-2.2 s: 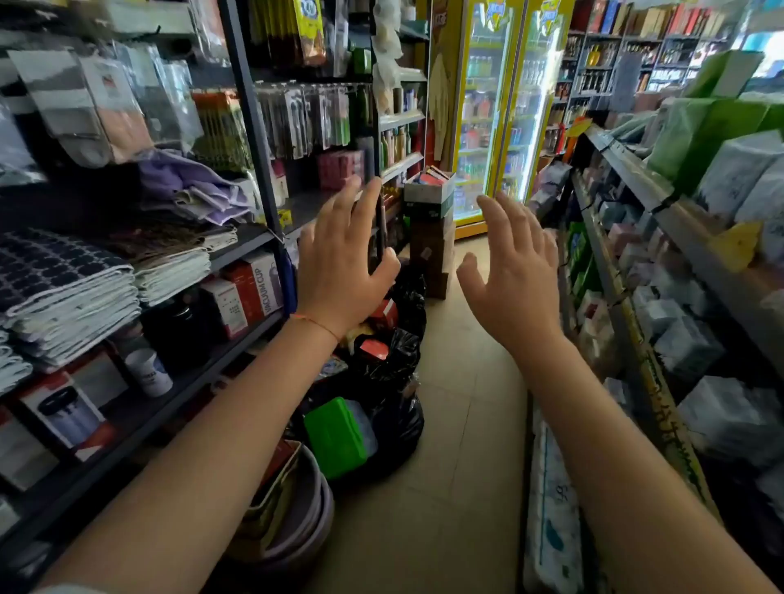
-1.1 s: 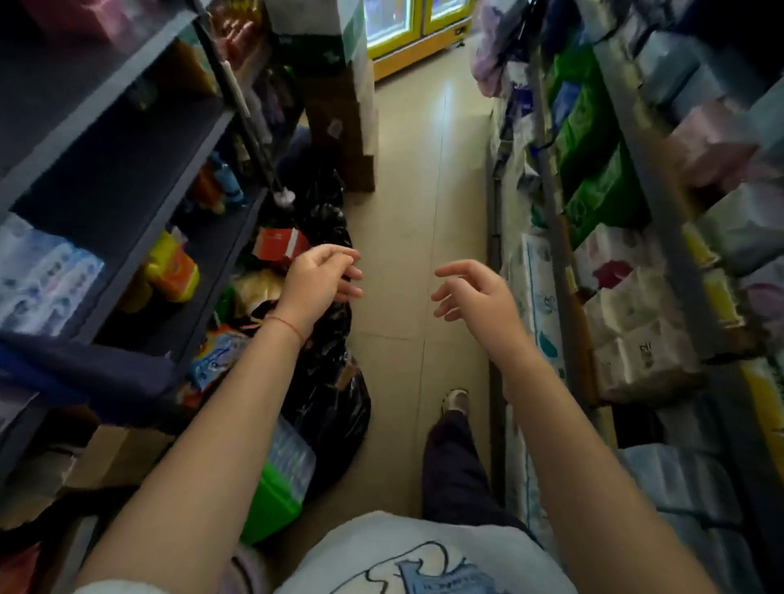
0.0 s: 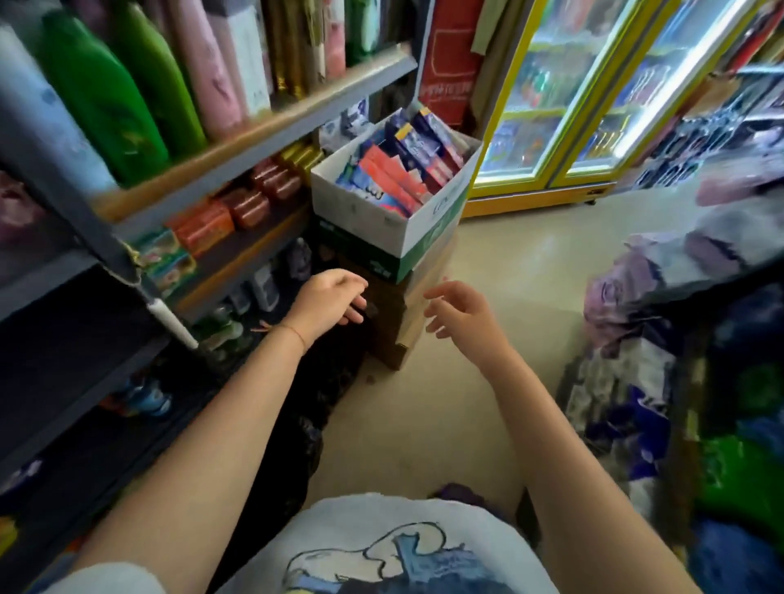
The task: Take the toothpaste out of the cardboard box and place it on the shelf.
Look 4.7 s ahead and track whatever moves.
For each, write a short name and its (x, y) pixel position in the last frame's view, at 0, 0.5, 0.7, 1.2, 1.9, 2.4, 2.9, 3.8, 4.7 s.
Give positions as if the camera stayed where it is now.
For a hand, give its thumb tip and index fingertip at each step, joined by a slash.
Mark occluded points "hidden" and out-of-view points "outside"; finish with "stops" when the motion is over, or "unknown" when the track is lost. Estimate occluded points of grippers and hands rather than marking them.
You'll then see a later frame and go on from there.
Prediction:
red and blue Colgate toothpaste box: (397, 174) (397, 174) (397, 174) (403, 172) (361, 171) (357, 177) (342, 192) outside outside
red and blue Colgate toothpaste box: (387, 184) (387, 184) (387, 184) (387, 184) (387, 184) (390, 183) (362, 163) outside outside
left hand: (358, 280)/(368, 288) (372, 177)/(376, 173) (362, 181)/(348, 176) (363, 182)/(347, 176) (368, 152)/(363, 171) (361, 161)/(356, 176) (360, 181)/(345, 181) outside outside
right hand: (436, 306)/(425, 298) (412, 174)/(408, 171) (385, 161)/(387, 158) (375, 156)/(381, 150) (371, 160)/(373, 163) (365, 175)/(372, 161) (321, 131)/(323, 148) outside outside

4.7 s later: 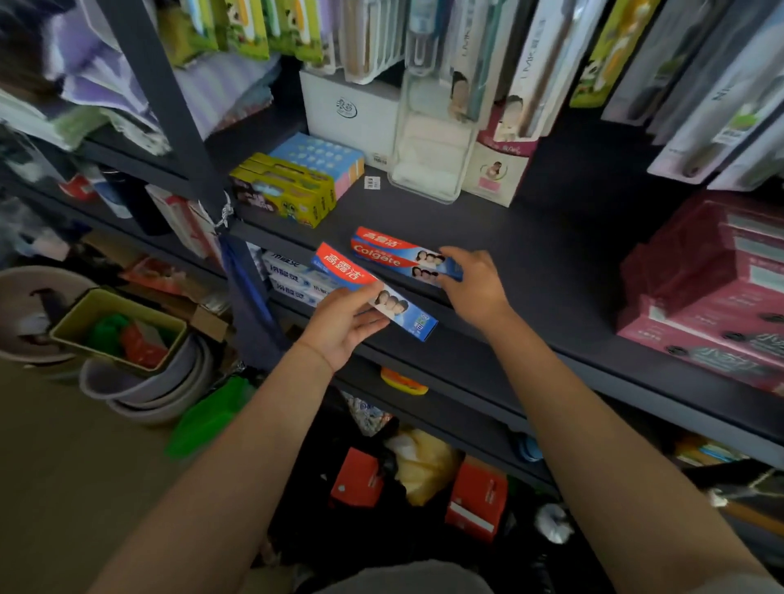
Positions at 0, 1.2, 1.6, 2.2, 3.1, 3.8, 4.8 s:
red and blue Colgate toothpaste box: (375, 291) (365, 239) stops
red and blue Colgate toothpaste box: (405, 256) (374, 213) (380, 214) (400, 208) (378, 222) stops
left hand: (381, 286)/(378, 291) (370, 275)/(376, 227) (366, 278)/(375, 229) (365, 279)/(374, 230) (367, 284)/(376, 231) (562, 426)/(563, 439) outside
right hand: (443, 277)/(443, 250) (425, 236)/(415, 212) (410, 236)/(415, 236) (439, 222)/(445, 229) (438, 227)/(434, 226) (608, 452)/(585, 450) outside

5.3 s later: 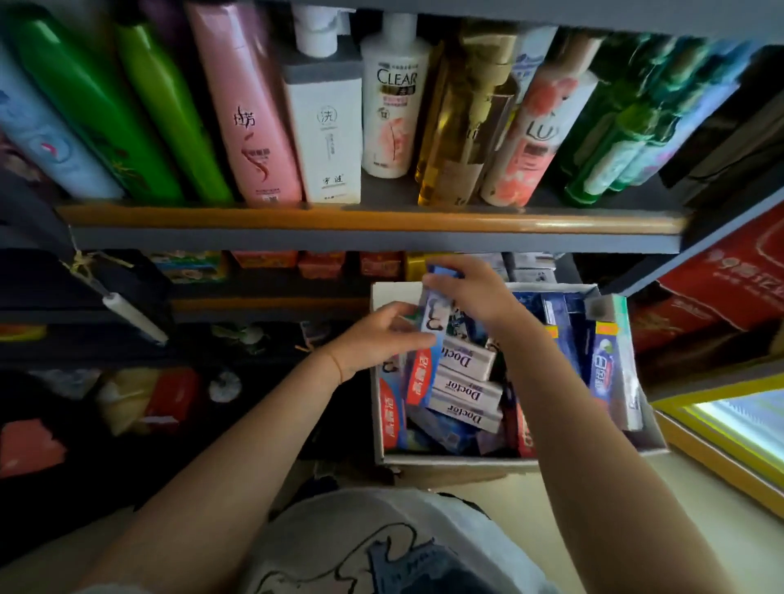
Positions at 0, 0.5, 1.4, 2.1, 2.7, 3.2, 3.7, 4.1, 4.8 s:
red and blue Colgate toothpaste box: (429, 336) (333, 361) (184, 423) outside outside outside outside outside outside
red and blue Colgate toothpaste box: (391, 394) (389, 384) (261, 404) outside outside outside outside outside outside
left hand: (435, 342)/(427, 323) (356, 345)/(360, 349) (135, 437)/(206, 424) outside outside outside outside outside outside
right hand: (424, 275)/(428, 268) (379, 375)/(385, 378) (260, 364)/(227, 422) outside outside outside outside outside outside

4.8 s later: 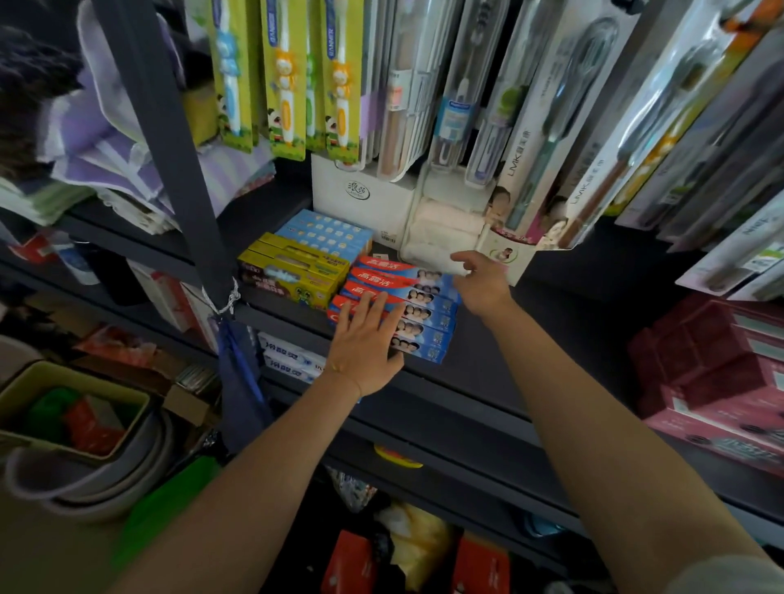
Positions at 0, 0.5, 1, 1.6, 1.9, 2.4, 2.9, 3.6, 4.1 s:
left hand: (403, 348)/(400, 298) (468, 369)/(467, 371) outside outside outside outside outside outside outside
right hand: (456, 280)/(452, 259) (529, 372)/(510, 367) outside outside outside outside outside outside outside

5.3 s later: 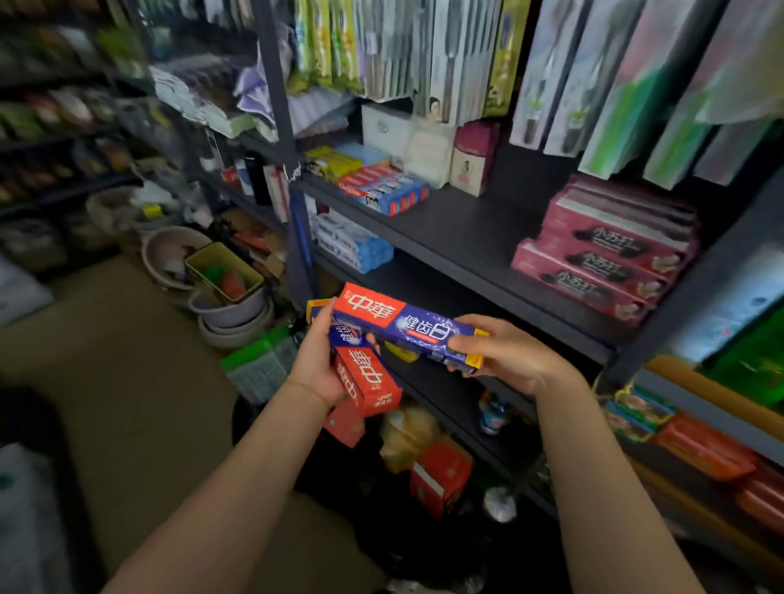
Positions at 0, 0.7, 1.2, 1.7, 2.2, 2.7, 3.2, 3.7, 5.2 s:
purple and red Zhonghua toothpaste box: (355, 361) (382, 241) (387, 201) (453, 167) (441, 213) stops
purple and red Zhonghua toothpaste box: (410, 326) (443, 226) (431, 227) stops
left hand: (347, 298)/(365, 312) (390, 212)/(396, 224) (391, 178)/(400, 192) (435, 151)/(440, 151) (430, 211)/(446, 203) (434, 216)/(446, 202) (485, 292)/(496, 303) (635, 471)/(657, 492) outside
right hand: (443, 352)/(441, 335) (448, 234)/(464, 226) (435, 195)/(447, 195) (479, 168)/(490, 166) (461, 222)/(461, 211) (464, 220)/(476, 210) (528, 313)/(514, 315) (718, 515)/(695, 519) outside

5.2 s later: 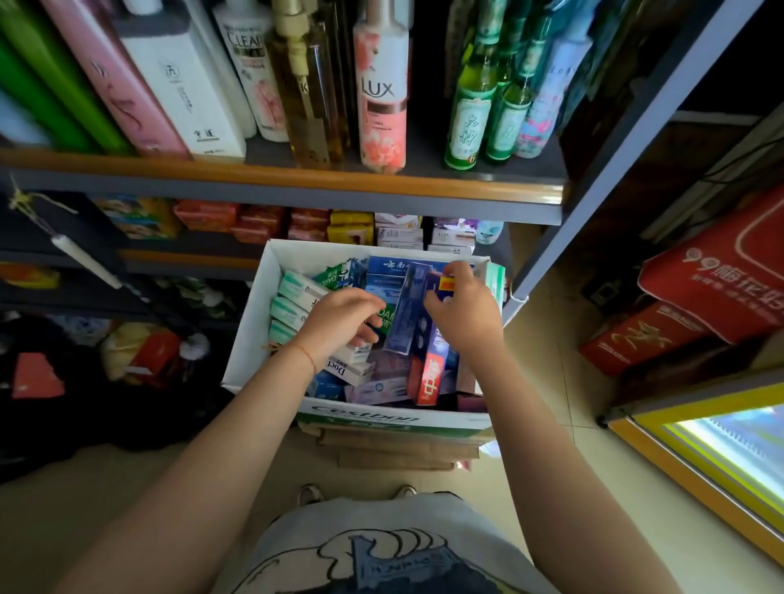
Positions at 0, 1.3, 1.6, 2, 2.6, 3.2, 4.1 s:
purple and red Zhonghua toothpaste box: (436, 345) outside outside outside outside outside outside
left hand: (379, 303)/(385, 305) (14, 297)/(116, 310) outside outside outside outside outside
right hand: (433, 288)/(445, 274) (182, 231)/(184, 255) outside outside outside outside outside

